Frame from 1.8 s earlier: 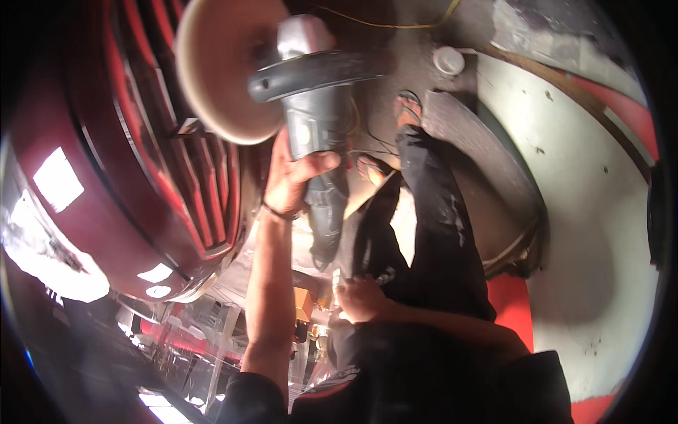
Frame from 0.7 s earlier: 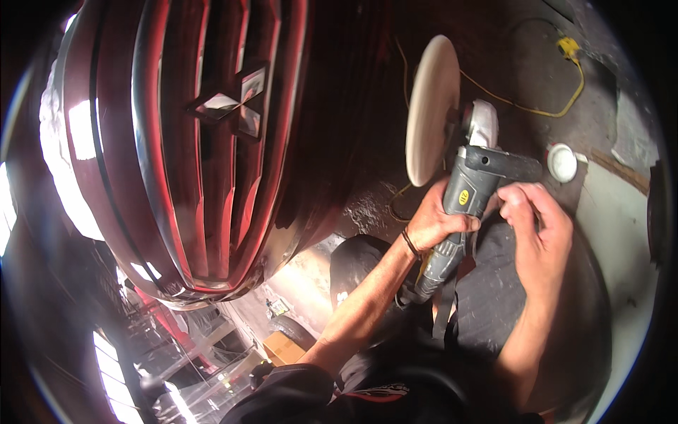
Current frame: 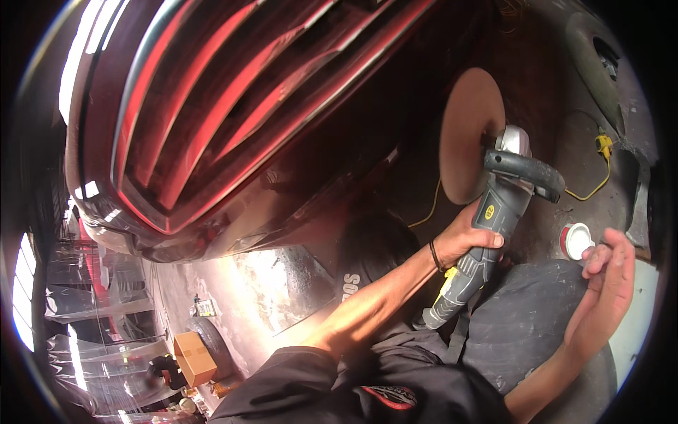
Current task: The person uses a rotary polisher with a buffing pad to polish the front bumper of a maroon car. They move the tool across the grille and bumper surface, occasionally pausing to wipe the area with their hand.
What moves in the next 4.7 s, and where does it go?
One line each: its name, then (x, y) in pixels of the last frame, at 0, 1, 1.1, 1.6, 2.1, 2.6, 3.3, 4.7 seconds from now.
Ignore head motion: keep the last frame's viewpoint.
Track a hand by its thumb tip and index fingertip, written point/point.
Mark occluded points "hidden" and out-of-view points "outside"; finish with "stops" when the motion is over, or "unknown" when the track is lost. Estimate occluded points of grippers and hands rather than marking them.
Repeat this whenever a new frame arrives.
rotary polisher with wool buffing pad: (502, 185) (516, 189) (512, 190) (469, 204) (479, 193) (492, 209) (361, 232) (334, 238)
left hand: (502, 241)/(508, 210) (501, 266)/(531, 217) (495, 278)/(525, 207) (461, 300)/(500, 244) (478, 313)/(522, 246) (461, 319)/(511, 251) (366, 342)/(425, 266) (344, 363)/(413, 283)
right hand: (619, 254)/(605, 233) (565, 279)/(572, 259) (499, 293)/(532, 268) (451, 340)/(466, 305) (457, 333)/(472, 312) (454, 337)/(465, 316) (421, 349)/(436, 312) (402, 357)/(416, 331)

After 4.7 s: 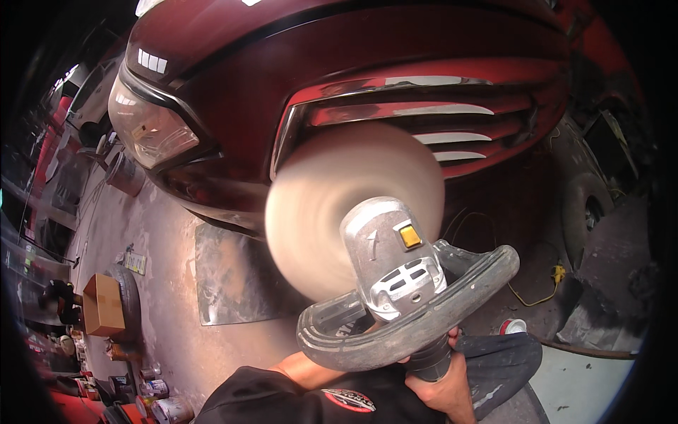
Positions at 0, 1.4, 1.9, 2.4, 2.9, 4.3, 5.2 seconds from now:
rotary polisher with wool buffing pad: (392, 270) (490, 250) (406, 286) (400, 314) (575, 326) (394, 318) (348, 328)
left hand: (396, 366)/(456, 315) (488, 335)/(517, 307) (430, 356)/(460, 330) (406, 371)/(436, 347) (549, 375)/(575, 329) (368, 357)/(375, 344) (326, 361)/(320, 314)
right hand: (406, 373)/(420, 355) (456, 363)/(464, 349) (414, 380)/(433, 349) (405, 399)/(410, 373) (490, 381)/(496, 357) (511, 347)/(523, 341) (495, 341)/(505, 335)

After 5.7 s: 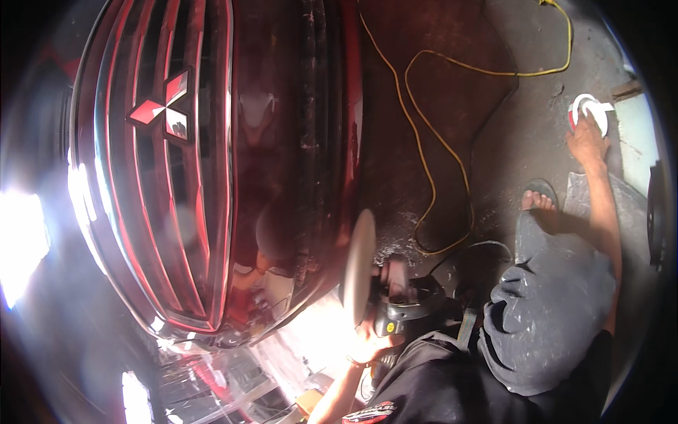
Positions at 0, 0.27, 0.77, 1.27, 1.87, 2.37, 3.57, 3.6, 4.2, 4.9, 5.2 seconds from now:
rotary polisher with wool buffing pad: (395, 300) (399, 302) (397, 297) (400, 295) (407, 300) (405, 265) (412, 290) (413, 289) (415, 286) (414, 308) (420, 294)
left hand: (404, 339)/(385, 305) (403, 340)/(383, 306) (406, 336)/(380, 303) (411, 331)/(394, 306) (418, 312)/(406, 287) (420, 311)/(410, 290) (417, 331)/(410, 300) (418, 331)/(410, 300) (422, 330)/(413, 298) (431, 336)/(414, 317) (437, 340)/(425, 321)
right hand: (574, 138)/(582, 113) (571, 139)/(580, 116) (566, 136)/(577, 120) (570, 91)/(575, 73) outside (273, 87)/(280, 61) (586, 98)/(593, 93) (585, 102)/(592, 96) (564, 96)/(573, 83) outside outside

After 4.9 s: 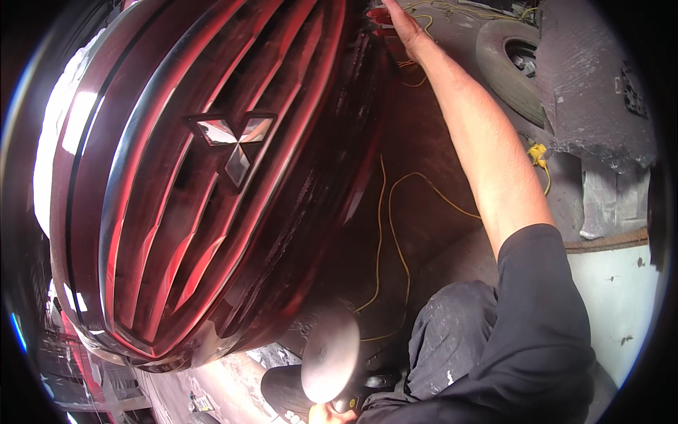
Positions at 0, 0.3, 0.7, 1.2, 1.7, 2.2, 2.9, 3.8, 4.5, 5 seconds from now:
rotary polisher with wool buffing pad: (339, 382) (351, 371) (366, 347) (365, 332) (318, 365) (326, 362) (341, 358) (355, 374) stops
left hand: (354, 406)/(337, 389) (363, 410)/(351, 393) (365, 384)/(352, 368) (367, 381)/(364, 366) (309, 384)/(328, 374) (310, 376)/(328, 367) (322, 385)/(338, 374) (356, 411)/(352, 386) (362, 415)/(347, 397) (354, 415)/(342, 398)
right hand: outside/(369, 17) (376, 33)/(364, 45) (343, 138)/(335, 138) (213, 351)/(230, 307) (204, 393)/(180, 367) (238, 396)/(210, 379) (212, 391)/(188, 374) (413, 201)/(397, 164) (401, 90)/(398, 73) (375, 239)/(343, 221)

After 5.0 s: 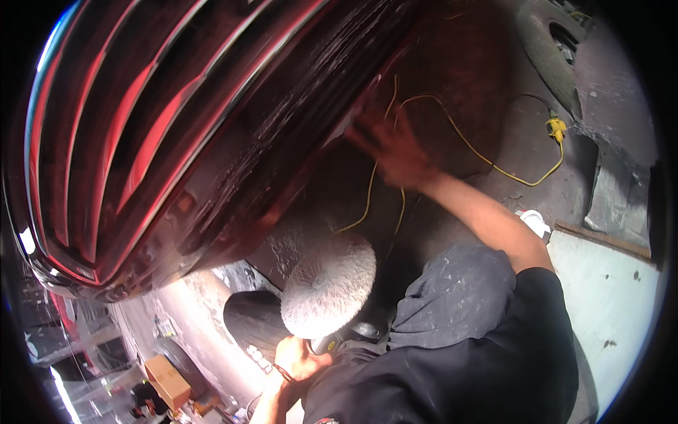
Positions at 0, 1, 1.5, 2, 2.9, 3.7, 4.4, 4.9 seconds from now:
rotary polisher with wool buffing pad: (331, 313) (346, 342) outside (462, 411) (470, 365) (533, 355) hidden outside
left hand: (329, 359)/(317, 337) (323, 419)/(322, 364) outside outside outside/(447, 392) outside unknown
right hand: (380, 157)/(350, 127) (597, 81)/(522, 51) (541, 36)/(479, 48) outside (449, 3)/outside (556, 56)/(527, 89) unknown

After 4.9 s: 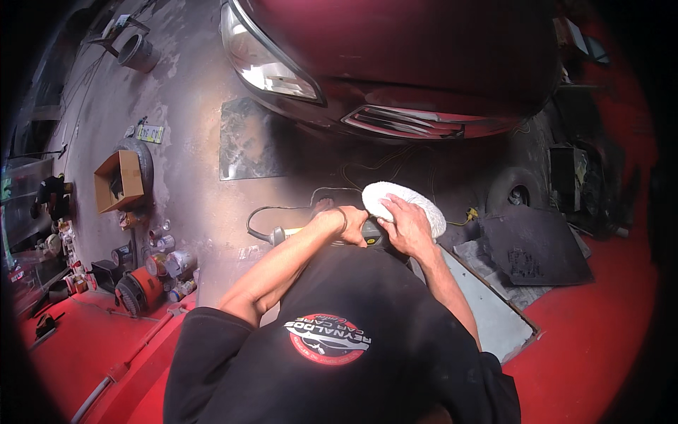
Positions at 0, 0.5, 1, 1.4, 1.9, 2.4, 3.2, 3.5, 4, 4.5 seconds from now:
rotary polisher with wool buffing pad: (383, 223) (370, 221) (370, 225) (370, 227) (365, 222) (358, 217) (361, 229) (362, 229) (357, 227) (362, 224)
left hand: (360, 248)/(359, 223) (352, 250)/(349, 220) (350, 244)/(346, 222) (346, 241)/(346, 214) (336, 237)/(344, 209) (331, 236)/(340, 204) (334, 241)/(344, 213) (336, 243)/(349, 214) (331, 244)/(340, 210) (335, 239)/(345, 211)
right hand: (381, 223)/(384, 201) (381, 229)/(393, 211) (396, 227)/(396, 212) (402, 228)/(401, 213) (363, 215)/(380, 202) (469, 236)/(437, 202) (384, 231)/(398, 223) (376, 237)/(395, 227) (390, 234)/(388, 222) (386, 227)/(400, 217)

